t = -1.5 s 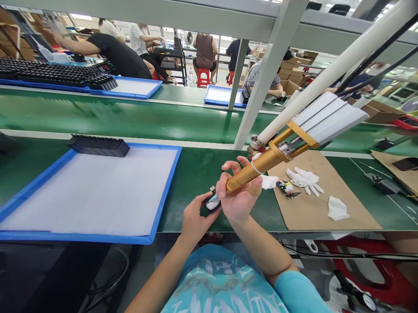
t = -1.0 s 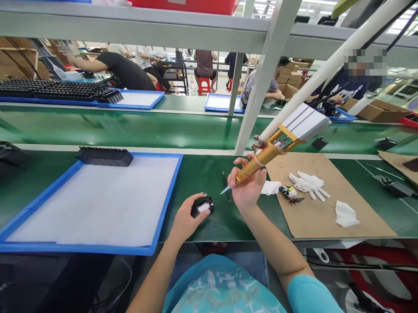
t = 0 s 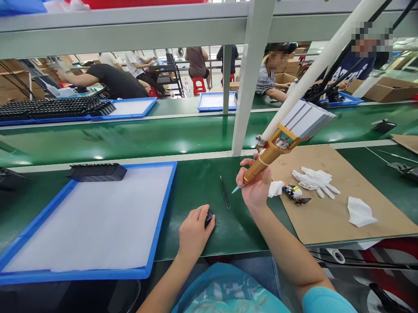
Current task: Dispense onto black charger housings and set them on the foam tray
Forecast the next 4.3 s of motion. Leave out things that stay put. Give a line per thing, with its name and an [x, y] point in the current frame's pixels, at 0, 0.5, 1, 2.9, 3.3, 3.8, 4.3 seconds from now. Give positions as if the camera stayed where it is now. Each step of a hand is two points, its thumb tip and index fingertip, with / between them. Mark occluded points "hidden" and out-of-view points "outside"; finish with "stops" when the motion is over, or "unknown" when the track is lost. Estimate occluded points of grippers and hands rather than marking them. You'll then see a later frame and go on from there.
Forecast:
gold pneumatic glue dispenser: [273, 152] [272, 151] [275, 150] [261, 144] [260, 147] [266, 150] [270, 148]
black charger housing: [208, 218] [201, 220] [195, 223] hidden hidden [126, 173] [126, 173]
left hand: [211, 215]/[210, 207] [194, 204]/[201, 203] [182, 209]/[192, 205] unknown
right hand: [269, 166]/[255, 160] [270, 165]/[256, 156] [270, 165]/[257, 159] [259, 165]/[252, 156] [261, 165]/[253, 157] stops

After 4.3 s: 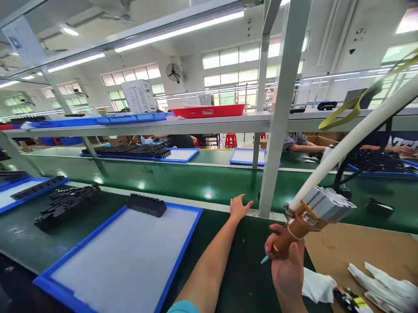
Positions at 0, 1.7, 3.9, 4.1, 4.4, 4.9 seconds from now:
gold pneumatic glue dispenser: [302, 223] hidden hidden [288, 242] [297, 244] [294, 255]
black charger housing: hidden [224, 294] [222, 310] outside outside [223, 308]
left hand: [253, 202]/[245, 196] [233, 288]/[237, 275] outside/[240, 294] [231, 311]/[233, 293] outside/[234, 302] outside/[224, 298]

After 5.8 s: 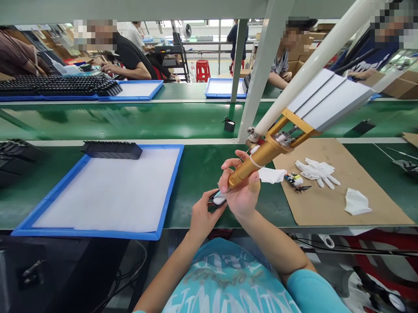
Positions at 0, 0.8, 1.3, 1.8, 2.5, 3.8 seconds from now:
gold pneumatic glue dispenser: [268, 151] [273, 147] [280, 146] [278, 147] [281, 146] [281, 131]
black charger housing: [217, 200] [211, 195] [216, 195] [218, 195] [217, 196] [182, 193]
left hand: [223, 203]/[218, 192] [212, 195]/[209, 183] [219, 196]/[221, 188] [221, 198]/[220, 187] [221, 193]/[225, 190] [174, 188]/[182, 173]
right hand: [255, 170]/[238, 156] [272, 163]/[254, 154] [275, 162]/[260, 154] [276, 161]/[260, 156] [279, 161]/[264, 155] [267, 146]/[265, 139]

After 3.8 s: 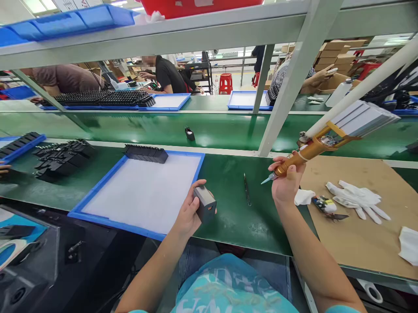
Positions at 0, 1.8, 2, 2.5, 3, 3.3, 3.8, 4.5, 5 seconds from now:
gold pneumatic glue dispenser: [311, 150] [317, 154] [315, 153] [307, 154] [296, 159] [294, 164] [295, 164] [290, 164] [297, 159]
black charger housing: [204, 203] hidden [170, 156] stops
black charger housing: [190, 135] [199, 131] [222, 169] [226, 197] [226, 204] [230, 202] [230, 204] [233, 202] [229, 198]
left hand: [197, 196]/[204, 182] [204, 138]/[201, 128] [221, 172]/[223, 159] [229, 209]/[232, 188] [228, 209]/[225, 199] [233, 207]/[228, 197] [235, 209]/[228, 198] [239, 205]/[235, 193] [235, 204]/[229, 192]
right hand: [294, 165]/[292, 156] [296, 165]/[294, 160] [294, 166]/[294, 159] [290, 167]/[291, 160] [288, 173]/[275, 161] [284, 180]/[267, 164] [284, 180]/[267, 168] [278, 182]/[258, 169] [290, 177]/[274, 161]

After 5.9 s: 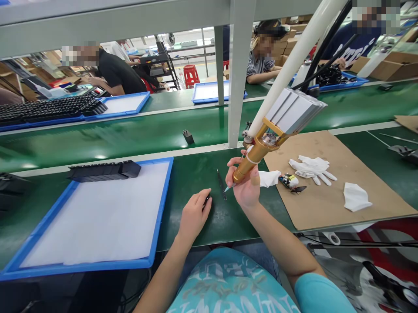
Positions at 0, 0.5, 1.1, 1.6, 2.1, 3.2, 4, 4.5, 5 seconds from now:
gold pneumatic glue dispenser: [259, 150] [263, 149] [268, 147] [267, 149] [268, 151] [263, 151] [256, 151] [248, 157] [247, 158]
black charger housing: [206, 201] [208, 205] [184, 211] [138, 168] hidden [142, 168] stops
black charger housing: [189, 137] [189, 137] [189, 137] [189, 137] [147, 137] [220, 152] stops
black charger housing: [316, 118] [316, 118] [316, 118] [316, 118] [316, 118] [200, 122] [193, 214] [184, 217] [184, 217]
left hand: [209, 200]/[211, 189] [211, 200]/[209, 193] [174, 197]/[184, 192] [149, 163]/[147, 160] [158, 141]/[148, 133] [204, 136]/[189, 126] [209, 220]/[205, 196] [205, 213]/[201, 202] [207, 212]/[201, 202]
right hand: [255, 166]/[243, 160] [259, 164]/[247, 160] [262, 164]/[251, 153] [261, 165]/[251, 151] [261, 165]/[250, 153] [259, 165]/[250, 160] [247, 170]/[236, 156] [238, 177]/[222, 159] [238, 177]/[222, 172]

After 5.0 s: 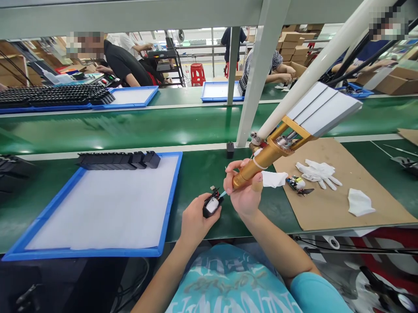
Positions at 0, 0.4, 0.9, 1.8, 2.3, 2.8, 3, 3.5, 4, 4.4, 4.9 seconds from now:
gold pneumatic glue dispenser: [270, 154] [268, 154] [265, 153] [272, 144] [275, 146] [274, 147] [274, 147] [274, 146] [278, 143] stops
black charger housing: [212, 204] [211, 202] [211, 198] [213, 187] [224, 184] [228, 188] [230, 189] [229, 190] [216, 198] [199, 205] [194, 201]
left hand: [217, 206]/[212, 196] [216, 206]/[212, 194] [223, 202]/[219, 188] [221, 194]/[217, 182] [216, 193]/[219, 185] [221, 194]/[221, 186] [222, 192]/[223, 188] [217, 189]/[215, 186] [197, 192]/[207, 189] [187, 193]/[200, 190] [188, 189]/[200, 188]
right hand: [259, 172]/[241, 167] [260, 173]/[239, 158] [252, 173]/[234, 163] [267, 162]/[251, 148] [273, 161]/[257, 151] [272, 161]/[257, 152] [272, 160]/[257, 152] [272, 158]/[258, 153] [272, 157]/[259, 148] stops

